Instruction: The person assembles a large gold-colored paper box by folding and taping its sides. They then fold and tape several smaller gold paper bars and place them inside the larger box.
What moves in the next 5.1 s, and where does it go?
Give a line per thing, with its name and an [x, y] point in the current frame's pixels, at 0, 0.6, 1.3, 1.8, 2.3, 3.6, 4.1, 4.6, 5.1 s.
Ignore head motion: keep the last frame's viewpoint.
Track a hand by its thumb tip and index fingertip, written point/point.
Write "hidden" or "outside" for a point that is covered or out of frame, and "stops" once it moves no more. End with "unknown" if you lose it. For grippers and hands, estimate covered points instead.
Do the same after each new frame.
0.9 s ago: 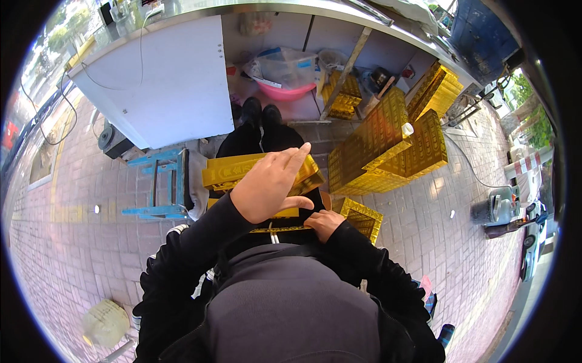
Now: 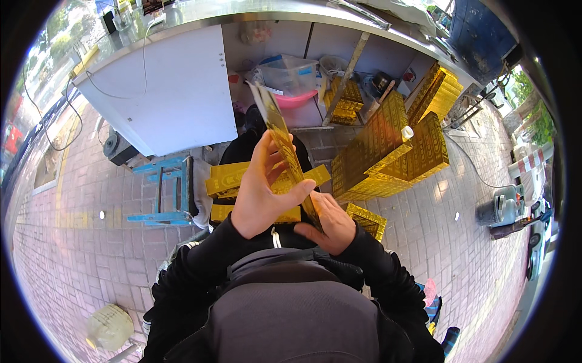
gold paper bar box: [286, 156] [287, 159] [318, 194] [320, 196] [319, 194] [327, 207] [365, 177] [322, 182] [321, 193]
left hand: [309, 185]/[272, 129] [303, 181]/[295, 151] [322, 212]/[300, 161] [311, 226]/[317, 196] [310, 225]/[311, 199] [308, 253]/[302, 198] [320, 269]/[350, 243] [310, 206]/[301, 177] [312, 218]/[310, 198]
right hand: [300, 228]/[302, 188] [296, 220]/[303, 182] [335, 206]/[344, 196] [346, 213]/[340, 203] [332, 213]/[324, 202] [369, 170]/[359, 179] [391, 164]/[345, 146] [328, 201]/[343, 162] [326, 210]/[324, 200]

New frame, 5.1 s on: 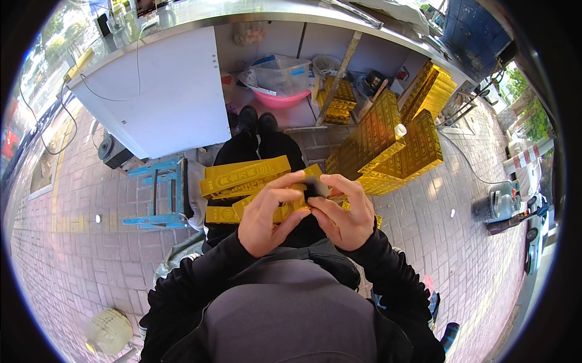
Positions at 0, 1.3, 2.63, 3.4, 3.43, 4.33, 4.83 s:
gold paper bar box: [314, 191] [314, 200] [235, 161] [163, 152] [155, 156] [200, 174] [209, 188]
gold paper bar box: [247, 203] [247, 203] [284, 192] [193, 135] [185, 134] [223, 165] [233, 183]
gold paper bar box: [246, 173] [246, 173] [246, 173] [246, 173] [246, 173] [240, 143] [245, 176]
left hand: [306, 216]/[303, 197] [312, 222]/[293, 194] [235, 178]/[228, 168] [189, 155]/[187, 142] [178, 153]/[177, 141] [220, 176]/[217, 164] [211, 190]/[221, 182]
right hand: [319, 208]/[317, 199] [320, 200]/[317, 180] [323, 167]/[319, 164] [256, 159]/[254, 159] [253, 157]/[256, 150] [268, 179]/[286, 163] [257, 219]/[266, 193]

